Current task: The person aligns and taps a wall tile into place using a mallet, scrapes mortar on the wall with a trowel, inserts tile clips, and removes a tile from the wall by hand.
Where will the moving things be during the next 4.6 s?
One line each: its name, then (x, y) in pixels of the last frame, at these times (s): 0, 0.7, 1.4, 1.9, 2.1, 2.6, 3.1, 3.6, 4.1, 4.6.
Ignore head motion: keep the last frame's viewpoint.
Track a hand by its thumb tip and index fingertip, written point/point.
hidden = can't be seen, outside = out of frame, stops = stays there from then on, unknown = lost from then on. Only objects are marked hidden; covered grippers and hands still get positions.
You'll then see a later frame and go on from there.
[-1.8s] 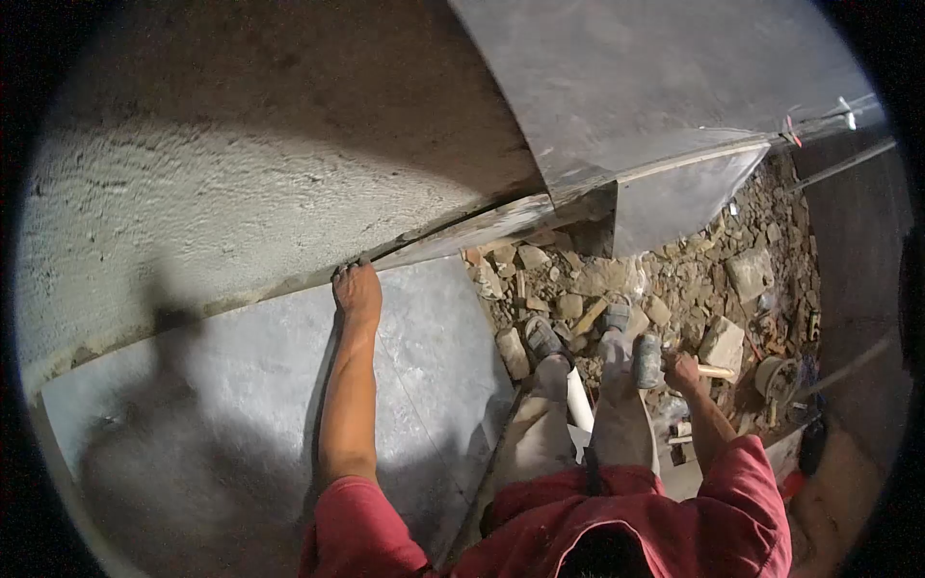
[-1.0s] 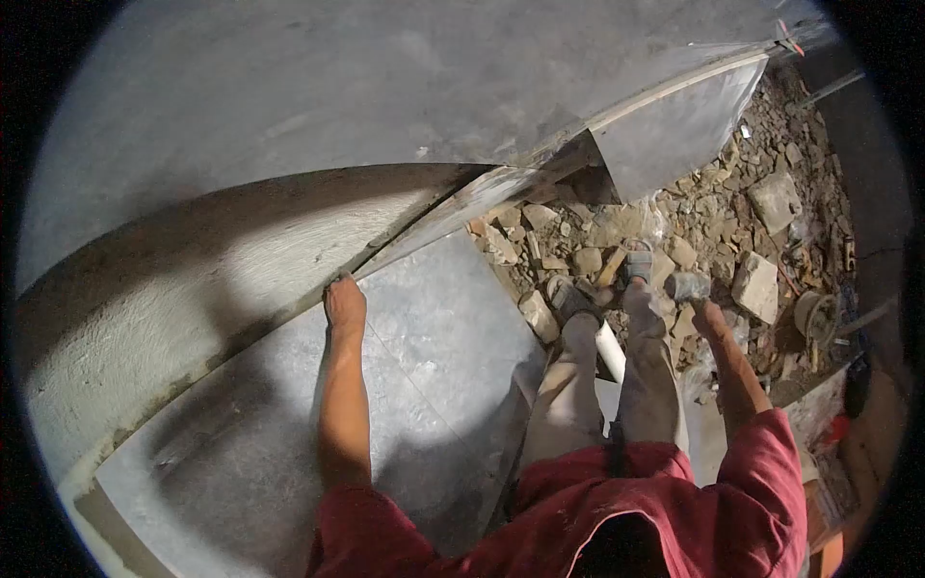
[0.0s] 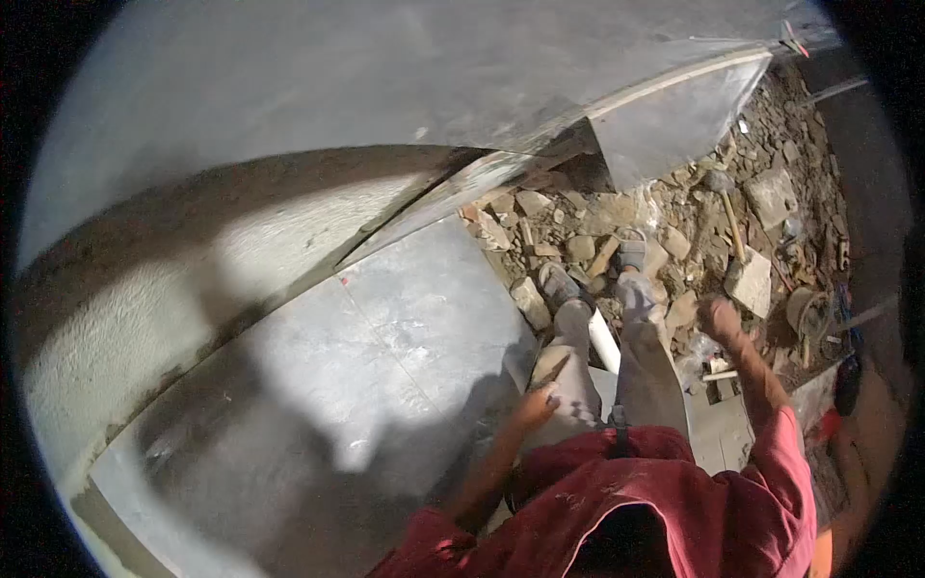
left hand: (560, 403)/(557, 389) (565, 437)/(563, 434) (436, 220)/(425, 225) (437, 223)/(417, 233) (446, 220)/(424, 227) (486, 199)/(466, 200) (487, 199)/(471, 198) (480, 205)/(469, 199) stops
right hand: (697, 316)/(695, 311) (628, 395)/(625, 387) (573, 244)/(550, 235) (566, 259)/(540, 253) (561, 263)/(534, 256) (544, 267)/(524, 262) (549, 277)/(540, 270) (609, 226)/(608, 221) (644, 253)/(645, 248) (639, 231)/(639, 222)

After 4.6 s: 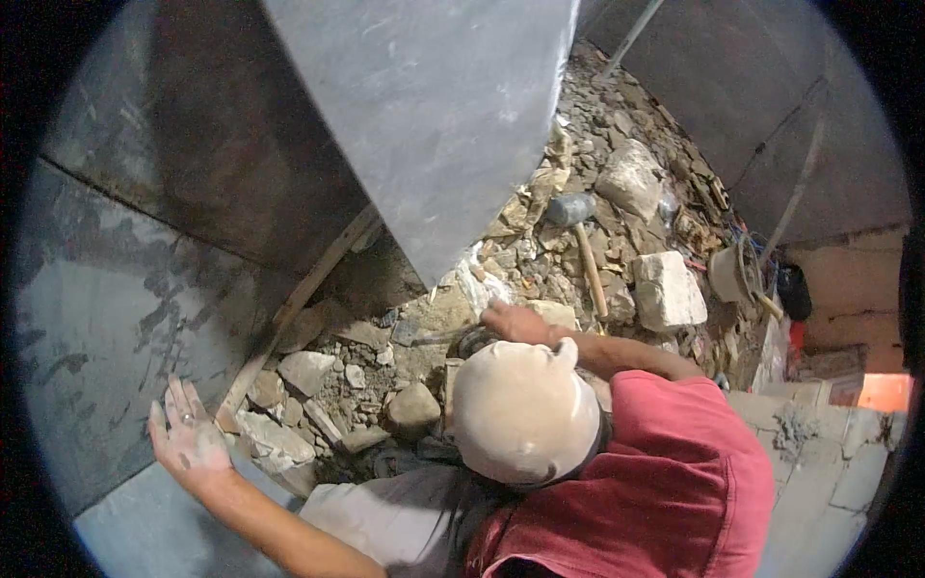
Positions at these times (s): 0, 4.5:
left hand: (152, 406)/(163, 392) (174, 376)/(150, 396)
right hand: (493, 329)/(486, 317) (706, 358)/(698, 359)

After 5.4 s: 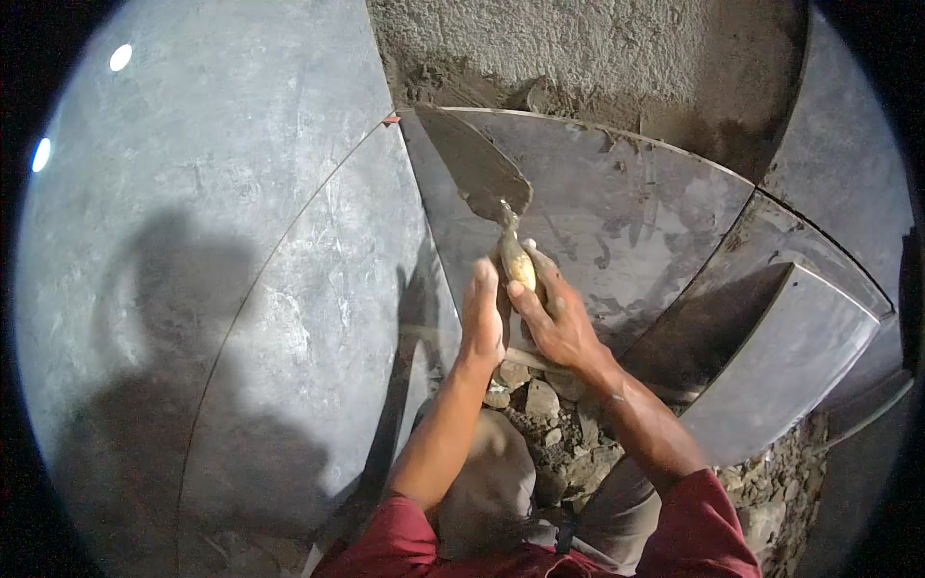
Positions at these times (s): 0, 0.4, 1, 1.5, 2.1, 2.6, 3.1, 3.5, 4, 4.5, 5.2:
pointed trowel with yellowish handle: (490, 188) (469, 181) (516, 348) (473, 173) (482, 297) (496, 331) (483, 308) (497, 344) (489, 332) (492, 263) (502, 235)
left hand: (481, 259)/(518, 244) (495, 216)/(507, 218) (530, 334)/(540, 343) (497, 220)/(519, 222) (500, 322)/(508, 323) (517, 351)/(520, 349) (504, 337)/(509, 343) (513, 348)/(515, 348) (500, 340)/(517, 343) (519, 279)/(537, 279) (536, 272)/(547, 265)
right hand: (519, 287)/(531, 249) (513, 266)/(517, 235) (551, 357)/(552, 322) (510, 270)/(527, 229) (509, 360)/(515, 335) (525, 380)/(533, 349) (508, 370)/(516, 348) (523, 379)/(524, 361) (510, 363)/(510, 349) (539, 315)/(530, 291) (549, 307)/(550, 263)

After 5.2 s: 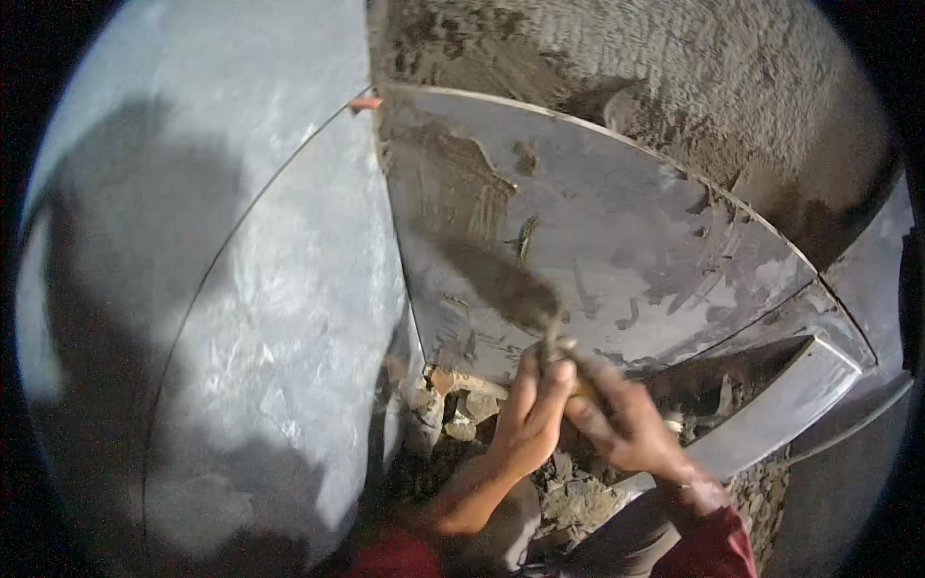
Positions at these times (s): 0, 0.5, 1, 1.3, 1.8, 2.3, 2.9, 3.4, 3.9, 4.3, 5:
pointed trowel with yellowish handle: (513, 293) (490, 210) (489, 367) (486, 213) (505, 267) (474, 302) (471, 226) (470, 376) (473, 379) (608, 404) (639, 421)
left hand: (562, 355)/(567, 335) (514, 306)/(538, 297) (508, 392)/(516, 387) (508, 308)/(527, 300) (539, 350)/(529, 334) (503, 349)/(510, 349) (517, 302)/(513, 297) (485, 384)/(490, 383) (480, 389)/(490, 388) (512, 358)/(522, 360) (546, 83)/(455, 80)
right hand: (579, 407)/(578, 341) (523, 389)/(540, 315) (523, 445)/(530, 398) (520, 389)/(535, 313) (539, 418)/(556, 345) (524, 415)/(527, 357) (530, 366)/(530, 300) (502, 414)/(499, 390) (503, 418)/(500, 398) (648, 478)/(653, 434) (657, 517)/(664, 477)

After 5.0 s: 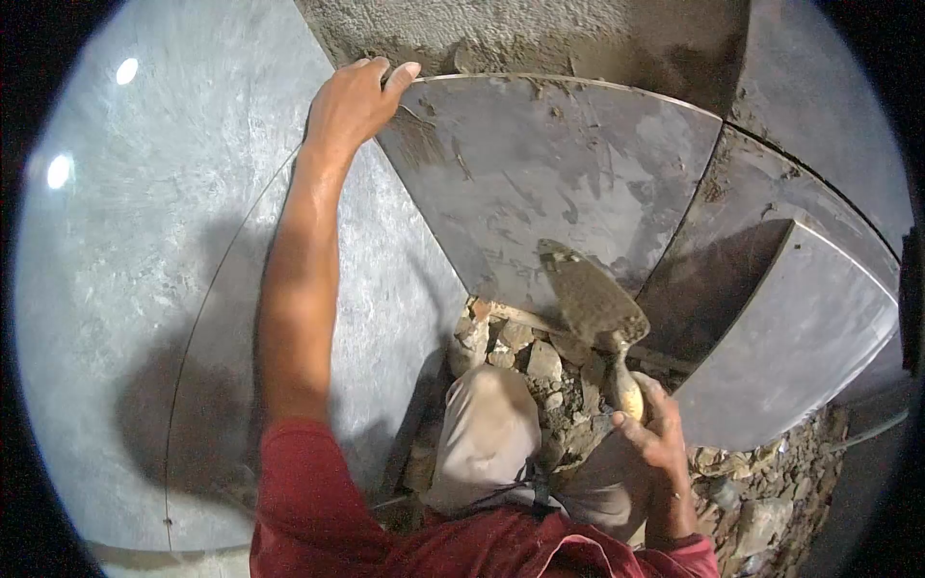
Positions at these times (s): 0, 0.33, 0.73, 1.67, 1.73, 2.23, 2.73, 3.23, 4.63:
pointed trowel with yellowish handle: (600, 311) (608, 320) (629, 321) (584, 330) (576, 347) (549, 414) stops
right hand: (617, 417)/(632, 377) (622, 435)/(636, 394) (632, 448)/(649, 406) (618, 381)/(622, 348) (620, 385)/(622, 356) (621, 410)/(621, 399) (531, 256)/(497, 227) (560, 228)/(522, 199) (548, 205)/(516, 158)

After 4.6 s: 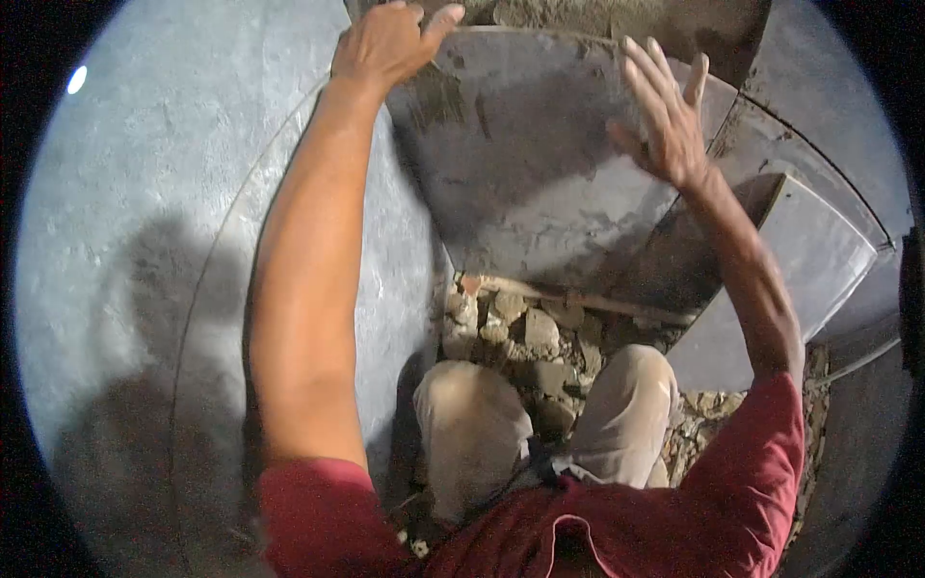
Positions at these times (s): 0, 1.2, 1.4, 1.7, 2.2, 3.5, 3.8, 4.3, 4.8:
right hand: (602, 154)/(592, 104) (576, 296)/(546, 285) (581, 277)/(551, 261) (582, 291)/(551, 289) (584, 319)/(575, 308) (612, 199)/(583, 170) (572, 326)/(556, 316) unknown

